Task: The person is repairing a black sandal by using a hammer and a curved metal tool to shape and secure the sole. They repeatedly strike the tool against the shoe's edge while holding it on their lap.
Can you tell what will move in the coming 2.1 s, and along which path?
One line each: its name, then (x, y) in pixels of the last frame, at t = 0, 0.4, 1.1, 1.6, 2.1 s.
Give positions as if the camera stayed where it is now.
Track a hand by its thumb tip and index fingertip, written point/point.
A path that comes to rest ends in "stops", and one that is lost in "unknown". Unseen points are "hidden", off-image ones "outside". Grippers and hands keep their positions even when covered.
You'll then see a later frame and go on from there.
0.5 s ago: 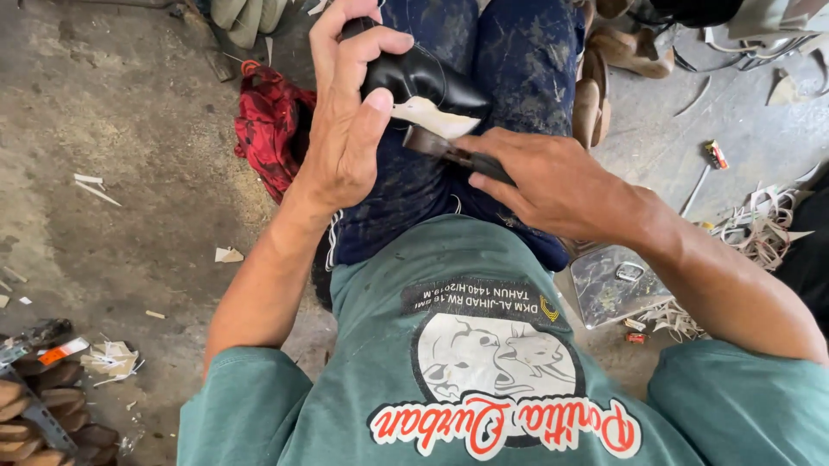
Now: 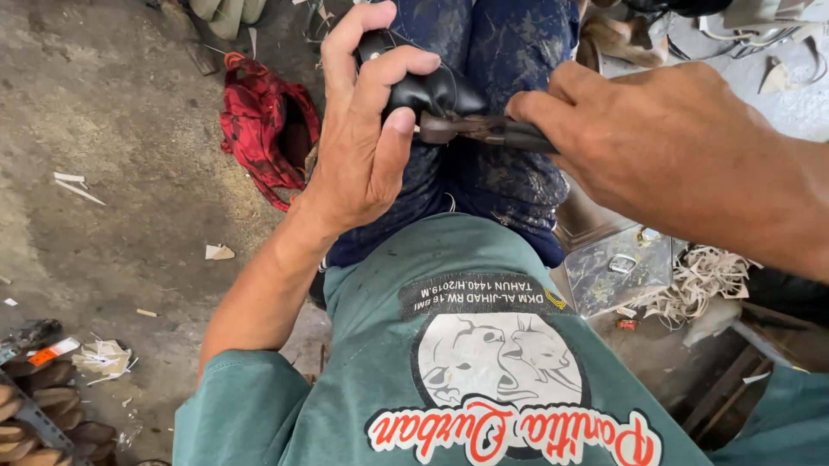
metal lasting pliers with black handles: (490, 129) (470, 158) (483, 126) (474, 161) (475, 129)
left hand: (401, 110)/(429, 60) (391, 100)/(419, 56) (393, 97)/(410, 55) (405, 102)/(420, 71) (407, 97)/(419, 61)
right hand: (564, 120)/(538, 112) (506, 190)/(503, 140) (534, 151)/(512, 106) (501, 190)/(496, 143) (499, 152)/(484, 118)

